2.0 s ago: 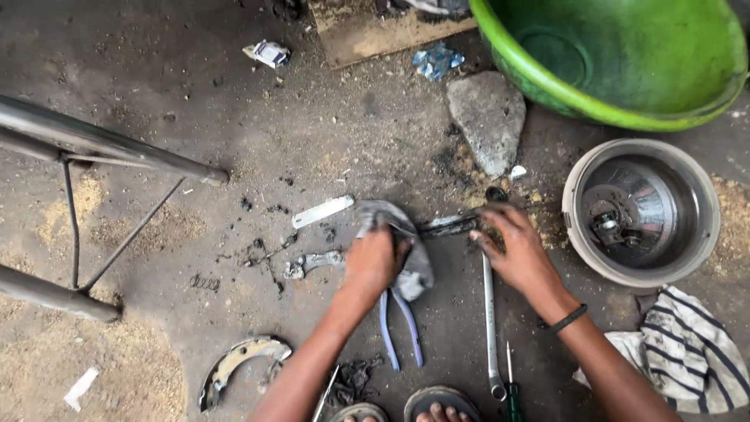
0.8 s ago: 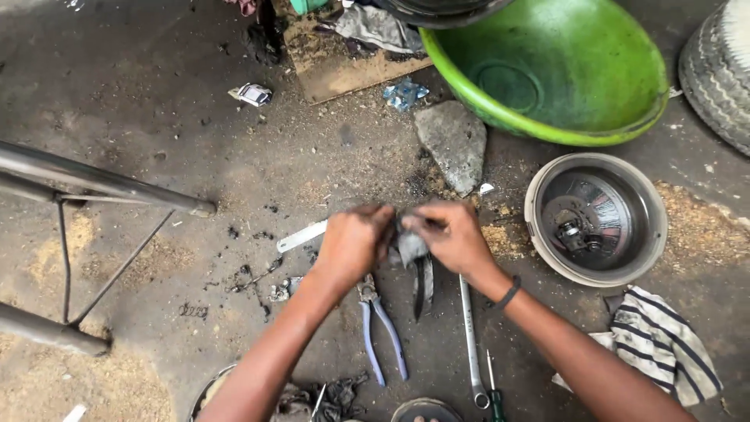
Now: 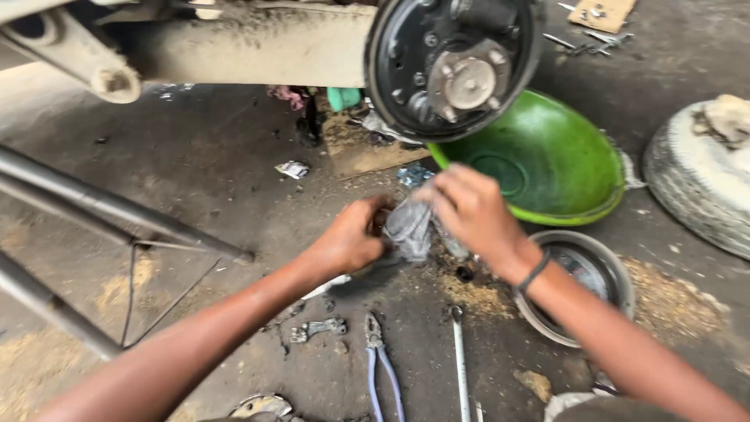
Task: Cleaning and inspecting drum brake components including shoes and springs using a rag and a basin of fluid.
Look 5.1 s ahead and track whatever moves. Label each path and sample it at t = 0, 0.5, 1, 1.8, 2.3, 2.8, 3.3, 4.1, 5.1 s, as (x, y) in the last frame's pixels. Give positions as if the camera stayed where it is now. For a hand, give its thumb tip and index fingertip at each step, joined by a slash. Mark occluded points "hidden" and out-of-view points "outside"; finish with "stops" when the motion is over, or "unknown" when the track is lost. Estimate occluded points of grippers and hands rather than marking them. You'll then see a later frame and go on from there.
grey greasy rag: (409, 227) (377, 272) (377, 278) (318, 247) (305, 250) (285, 211) (296, 243) (318, 233) (409, 258)
dark curved brake shoe: (377, 260) (339, 297) (339, 334) (294, 280) (300, 288) (282, 258) (279, 290) (313, 270) (356, 301)
grey stone: (451, 234) (451, 234) (451, 234) (451, 234) (374, 235) (250, 284) stops
green plastic basin: (530, 158) (530, 158) (530, 158) (530, 158) (530, 158) (509, 162) (403, 199) (392, 203) (392, 203)
left hand: (389, 244)/(401, 218) (364, 272)/(376, 257) (369, 293)/(371, 273) (303, 250)/(304, 240) (297, 248)/(297, 245) (281, 223)/(279, 199) (286, 240)/(283, 217) (301, 247)/(302, 239) (392, 237)/(392, 221)
right hand: (427, 194)/(424, 194) (380, 250)/(372, 255) (382, 258)/(377, 267) (418, 289)/(424, 289) (385, 242)/(384, 234) (509, 215)/(504, 219) (469, 250)/(465, 248) (636, 335)/(611, 323) (418, 225)/(410, 233)

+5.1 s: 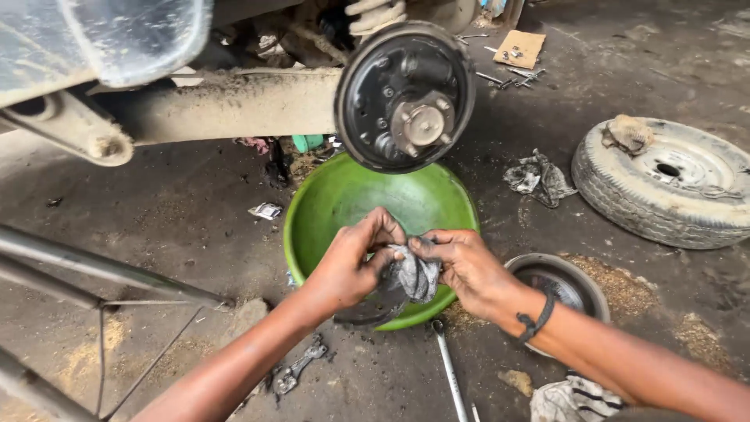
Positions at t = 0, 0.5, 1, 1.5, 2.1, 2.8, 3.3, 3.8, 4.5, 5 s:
grey greasy rag: (412, 271) (432, 263) (442, 273) (615, 251) (664, 248) (620, 238) (612, 234) (612, 242) (611, 248) (618, 253)
dark curved brake shoe: (373, 311) (415, 308) (420, 291) (587, 280) (640, 268) (614, 258) (612, 254) (601, 257) (600, 263) (603, 270)
bunch of small metal brake springs and clips: (534, 305) (534, 305) (534, 305) (534, 305) (471, 280) (396, 252) (351, 267) stops
left hand: (397, 255)/(397, 241) (404, 265)/(395, 246) (431, 245)/(420, 237) (521, 235)/(517, 230) (569, 331)/(562, 307) (424, 255)/(419, 243) (546, 307)/(541, 303) (554, 323)/(549, 305) (547, 317)/(539, 299) (557, 323)/(540, 301)
right hand: (416, 243)/(410, 250) (431, 224)/(422, 248) (434, 265)/(430, 251) (605, 232)/(598, 226) (648, 225)/(659, 225) (601, 212)/(600, 214) (601, 208)/(605, 213) (606, 215)/(611, 221) (601, 221)/(612, 229) (608, 235)/(603, 228)

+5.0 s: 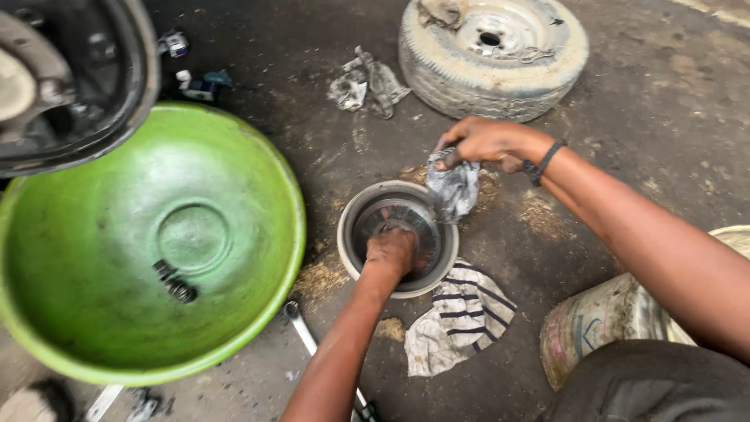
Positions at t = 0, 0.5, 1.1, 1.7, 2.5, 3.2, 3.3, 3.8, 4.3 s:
grey greasy rag: (454, 185) (381, 220) (275, 362) (253, 405) (246, 402) (230, 407) outside outside (215, 402)
dark curved brake shoe: (443, 209) hidden hidden outside outside outside outside outside outside
left hand: (418, 269)/(400, 249) (325, 269)/(280, 246) (267, 344)/(242, 352) (231, 390)/(219, 391) outside/(219, 403) (196, 407)/(195, 410) outside (251, 406)/(240, 397) (244, 410)/(212, 386)
right hand: (439, 168)/(437, 156) (358, 181)/(368, 189) (254, 319)/(255, 316) (255, 403)/(249, 384) (247, 362)/(240, 380) outside/(269, 390) outside/(268, 389) (282, 404)/(265, 381) outside/(218, 377)

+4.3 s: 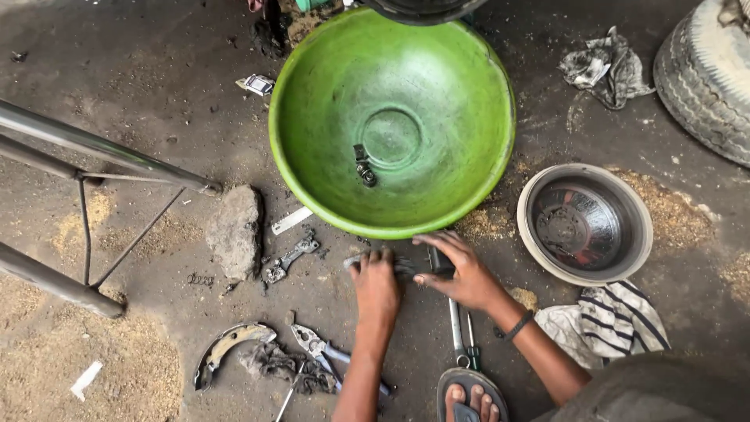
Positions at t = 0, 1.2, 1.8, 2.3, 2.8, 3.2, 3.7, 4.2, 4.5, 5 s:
grey greasy rag: (381, 265) (400, 287) (420, 275) (380, 289) (371, 246) (398, 259) (396, 260) (360, 215) (358, 258) (389, 266)
dark curved brake shoe: (427, 265) (439, 290) (448, 296) (401, 309) (401, 309) (401, 309) (401, 309) (401, 309) (401, 309) (401, 262)
left hand: (398, 282)/(383, 252) (382, 265)/(379, 265) (445, 293)/(451, 277) (350, 272)/(347, 262) (370, 269)/(349, 226) (321, 267)/(313, 246) (389, 269)/(378, 235) (322, 214)/(321, 200) (337, 223)/(342, 224) (382, 280)/(383, 262)
right hand: (416, 281)/(415, 239) (449, 251)/(443, 235) (461, 249)/(439, 250) (441, 247)/(435, 246) (373, 266)/(373, 237) (420, 235)/(420, 229) (399, 247)/(390, 242) (391, 223)/(380, 191) (385, 215)/(380, 212) (444, 284)/(450, 272)

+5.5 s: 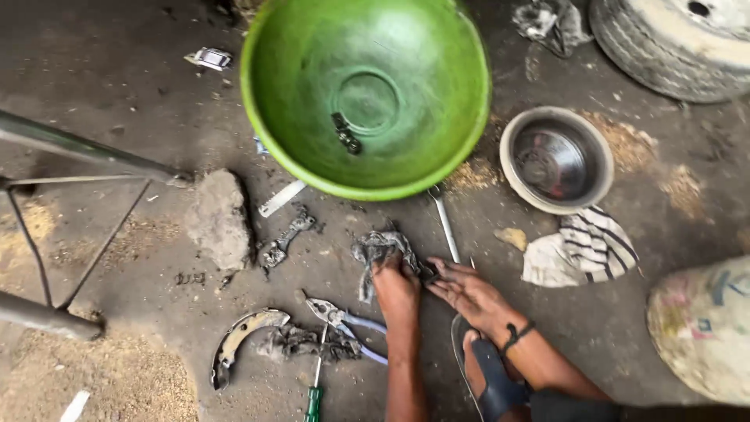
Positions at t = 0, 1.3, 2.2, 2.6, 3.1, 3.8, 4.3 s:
grey greasy rag: (382, 253) (442, 281) (331, 161) (392, 142) (427, 259) (333, 222) (354, 179)
dark curved brake shoe: (422, 270) outside hidden hidden hidden hidden hidden
left hand: (400, 270)/(399, 255) (431, 295)/(428, 265) (332, 170)/(303, 99) (376, 172)/(362, 108) (403, 230)/(414, 223) (297, 190)/(285, 162) (326, 190)/(322, 134)
right hand: (447, 280)/(434, 265) (440, 242)/(419, 238) (337, 95)/(305, 63) (396, 33)/(343, 43) (396, 59)/(352, 68) (313, 179)/(304, 179) (446, 91)/(363, 136)

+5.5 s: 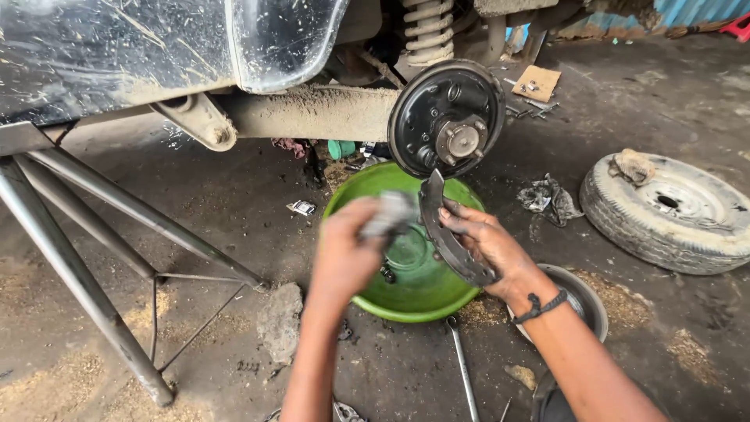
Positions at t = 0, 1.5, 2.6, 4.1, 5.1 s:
grey greasy rag: (388, 216) (418, 296) (404, 223) (423, 214) (435, 229)
dark curved brake shoe: (443, 237) (428, 225) (426, 209) (423, 203) (430, 201)
left hand: (377, 229)/(388, 202) (429, 281)/(435, 266) (422, 226)/(425, 230) (427, 232)/(429, 222) (431, 233)/(439, 231)
right hand: (445, 214)/(429, 202) (420, 212)/(409, 198) (420, 191)/(415, 193) (431, 191)/(418, 193) (445, 169)/(423, 185)

